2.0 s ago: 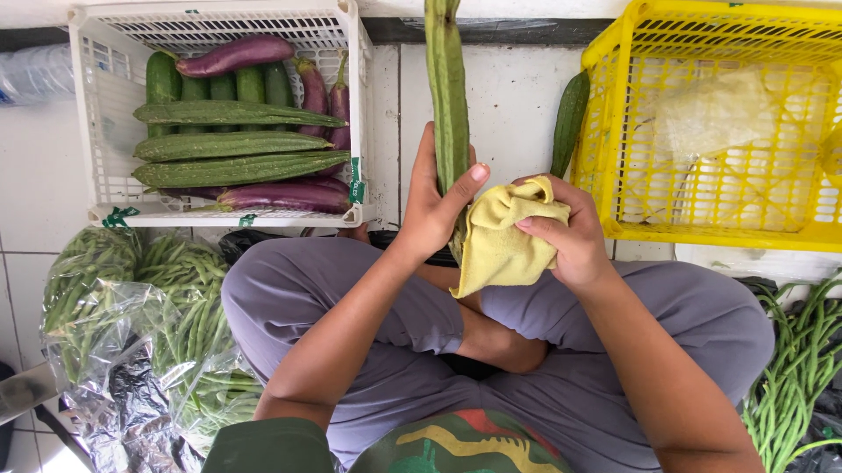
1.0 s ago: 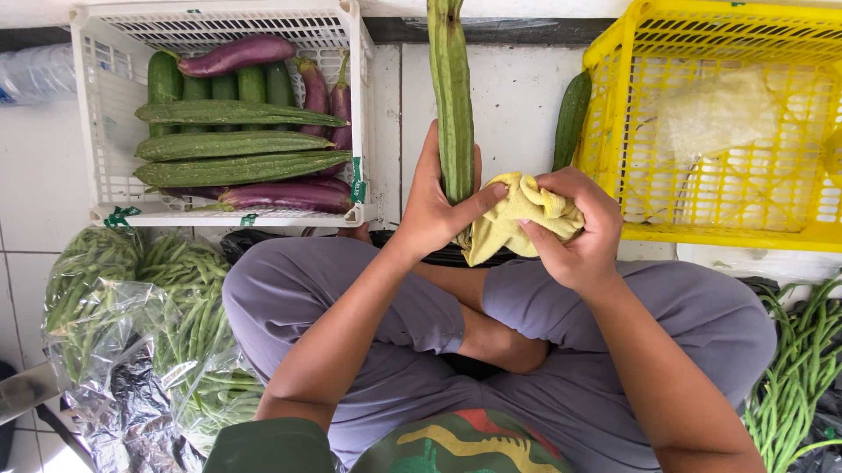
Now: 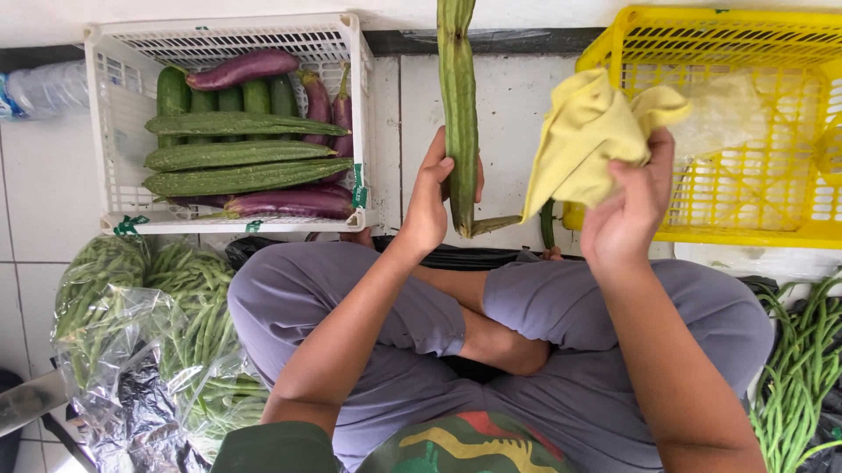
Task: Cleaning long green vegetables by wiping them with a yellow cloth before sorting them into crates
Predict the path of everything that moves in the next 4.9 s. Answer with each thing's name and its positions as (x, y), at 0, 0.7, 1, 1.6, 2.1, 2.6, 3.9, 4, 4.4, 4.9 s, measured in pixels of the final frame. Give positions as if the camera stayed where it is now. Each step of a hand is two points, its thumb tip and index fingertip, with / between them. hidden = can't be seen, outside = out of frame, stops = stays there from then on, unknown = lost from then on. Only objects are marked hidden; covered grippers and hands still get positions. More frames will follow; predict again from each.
long bent ridged gourd: (459, 105) (531, 109) (590, 152) (477, 158) (544, 190) (556, 202) (591, 202) (610, 203) (608, 197) (588, 187)
yellow cloth: (592, 138) (547, 178) (636, 181) (560, 145) (602, 167) (616, 192) (614, 199) (638, 196) (779, 184) (631, 200)
left hand: (451, 162)/(481, 148) (504, 208)/(530, 180) (542, 255)/(555, 233) (469, 167)/(498, 168) (520, 207)/(526, 240) (526, 221)/(526, 252) (542, 234)/(518, 249) (563, 246)/(546, 230) (534, 237)/(527, 204) (548, 242)/(525, 215)
right hand: (615, 164)/(642, 122) (500, 228)/(549, 166) (577, 194)/(598, 153) (573, 180)/(561, 174) (601, 231)/(605, 167) (549, 248)/(549, 186) (558, 202)/(589, 162) (583, 191)/(615, 154) (716, 154)/(760, 126) (546, 199)/(577, 162)

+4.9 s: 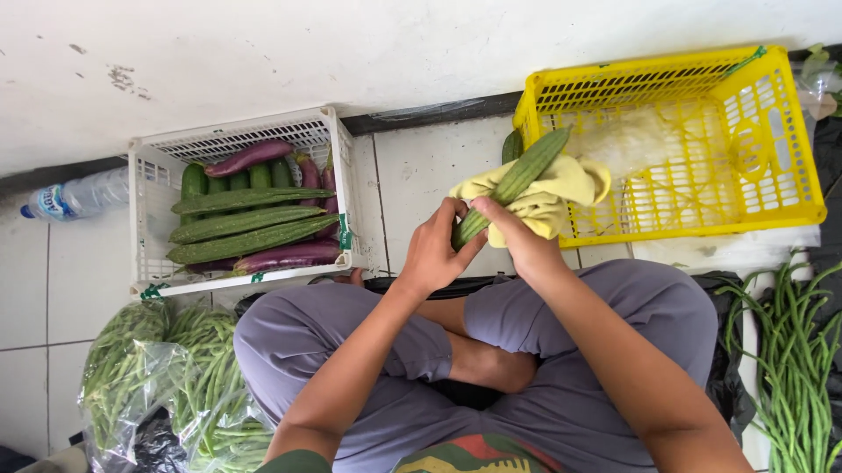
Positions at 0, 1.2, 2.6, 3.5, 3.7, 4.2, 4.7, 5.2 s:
long bent ridged gourd: (508, 188) (448, 240) (427, 251) (442, 181) (429, 183) (454, 184) (426, 198) (454, 196)
yellow cloth: (542, 193) (499, 170) (480, 191) (452, 231) (457, 233) (461, 231) (408, 285) (434, 255)
left hand: (487, 234)/(466, 217) (427, 219)/(462, 222) (404, 222)/(459, 226) (423, 195)/(442, 178) (410, 189)/(433, 191) (419, 198)/(449, 203) (414, 195)/(425, 210) (437, 208)/(451, 209)
right hand: (478, 201)/(499, 174) (487, 201)/(483, 167) (476, 217)/(489, 185) (447, 242)/(457, 197) (459, 230)/(463, 207) (466, 234)/(473, 209) (406, 307)/(415, 283) (433, 286)/(457, 258)

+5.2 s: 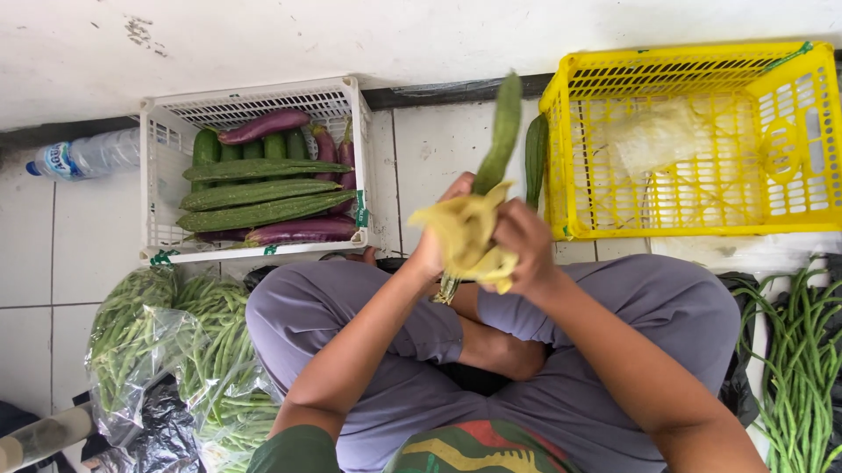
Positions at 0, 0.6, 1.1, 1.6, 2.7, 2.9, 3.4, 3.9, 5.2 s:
long bent ridged gourd: (488, 177) (492, 199) (481, 191) (469, 176) (486, 179) (485, 182) (467, 157) (512, 179) (421, 137)
yellow cloth: (467, 236) (524, 192) (556, 185) (525, 194) (556, 180) (542, 183) (479, 215) (551, 173) (520, 187)
left hand: (469, 189)/(484, 190) (482, 193)/(498, 200) (471, 183)/(483, 193) (483, 183)/(473, 185) (469, 193)/(483, 186) (477, 189)/(487, 176) (449, 176)/(462, 173) (496, 201)/(504, 189) (432, 153)/(407, 127)
right hand: (465, 268)/(489, 241) (521, 194)/(529, 173) (580, 177)/(579, 163) (518, 200)/(550, 168) (570, 173)/(599, 144) (549, 176)/(578, 147) (473, 232)/(486, 185) (530, 185)/(534, 161) (501, 217)/(526, 179)

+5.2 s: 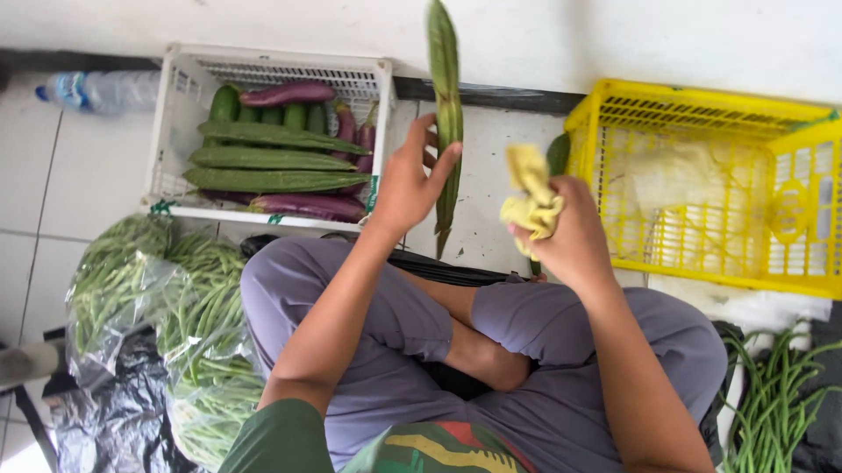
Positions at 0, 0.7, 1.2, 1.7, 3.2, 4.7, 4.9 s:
long bent ridged gourd: (450, 131) (280, 81) (243, 99) (261, 113) (279, 118) stops
yellow cloth: (531, 200) (483, 238) stops
tapered green ridged gourd: (558, 158) (558, 158) (558, 158) (558, 158) (553, 181) (500, 189) (489, 183)
left hand: (460, 148)/(439, 118) (247, 99)/(242, 85) (190, 106)/(208, 112) (189, 104)/(206, 118) (471, 214)/(476, 194) (472, 217)/(469, 213) (481, 216)/(481, 203)
right hand: (515, 224)/(546, 191) (296, 145)/(288, 102) (258, 110)/(253, 90) (279, 117)/(275, 101) (515, 220)/(547, 204) (514, 221)/(521, 226) (508, 220)/(511, 225)

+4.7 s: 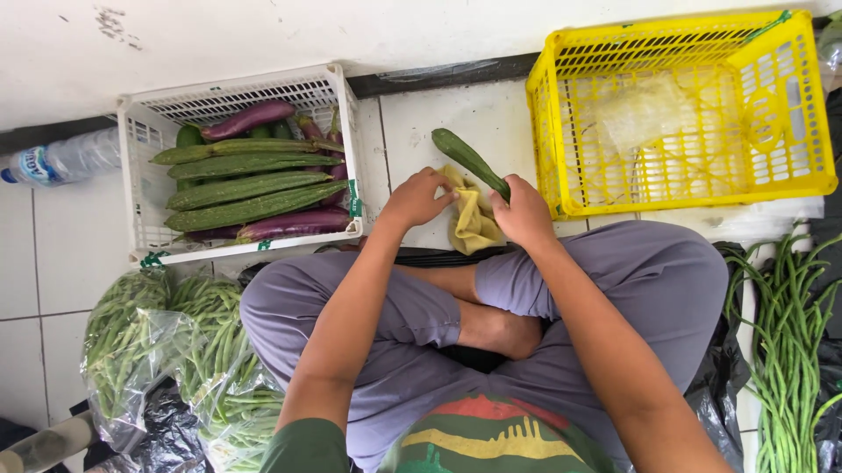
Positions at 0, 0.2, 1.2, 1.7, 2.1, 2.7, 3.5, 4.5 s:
tapered green ridged gourd: (476, 164) (464, 161) (418, 138) (395, 127) (372, 117) (385, 119) (384, 175) (408, 183)
left hand: (453, 197)/(450, 195) (461, 194)/(459, 181) (444, 153)/(420, 133) (412, 123)/(396, 119) (394, 108)/(375, 99) (405, 117)/(395, 100) (379, 133)/(377, 148) (430, 162)/(408, 160)
right hand: (495, 191)/(503, 194) (488, 192)/(493, 196) (489, 197)/(477, 223) (478, 194)/(474, 210) (472, 194)/(468, 205) (467, 175)/(453, 191) (439, 229)/(437, 228) (450, 204)/(448, 204)

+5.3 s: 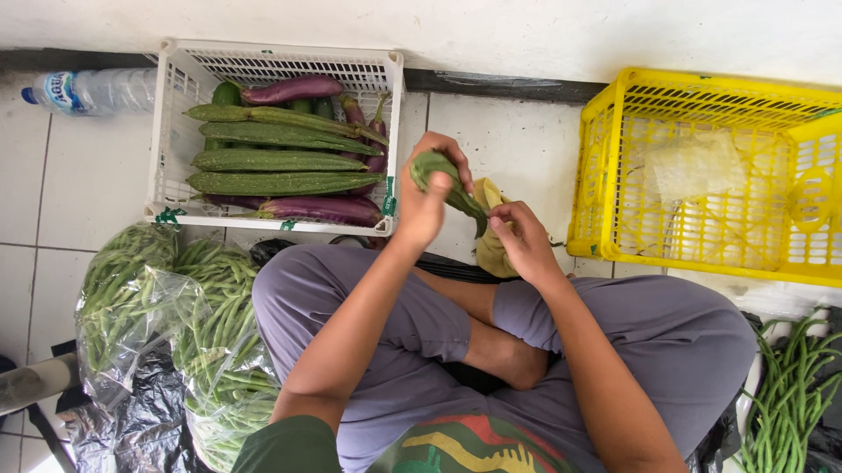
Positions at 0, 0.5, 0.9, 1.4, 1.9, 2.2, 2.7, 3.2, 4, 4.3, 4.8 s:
yellow cloth: (493, 234) (493, 234) (493, 234) (497, 239) (503, 261) (503, 300) (502, 383) (516, 410) (482, 262) (444, 286) (467, 261)
tapered green ridged gourd: (450, 187) (459, 196) (490, 184) (453, 185) (440, 220) (433, 312) (432, 384) (405, 366) (435, 316) (431, 305) (435, 308)
left hand: (447, 177)/(463, 163) (415, 133)/(459, 151) (469, 157)/(489, 144) (441, 150)/(459, 133) (437, 201)/(436, 163) (425, 284)/(440, 253) (417, 353)/(441, 315) (387, 327)/(435, 343) (434, 265)/(462, 289) (432, 249)/(455, 290) (443, 249)/(460, 294)
right hand: (494, 215)/(491, 215) (476, 235)/(469, 250) (496, 226)/(475, 244) (502, 269)/(510, 230) (513, 247)/(512, 249) (518, 279)/(498, 262) (509, 379)/(502, 350) (514, 401)/(538, 373) (478, 265)/(493, 244) (443, 297)/(446, 277) (461, 270)/(465, 251)

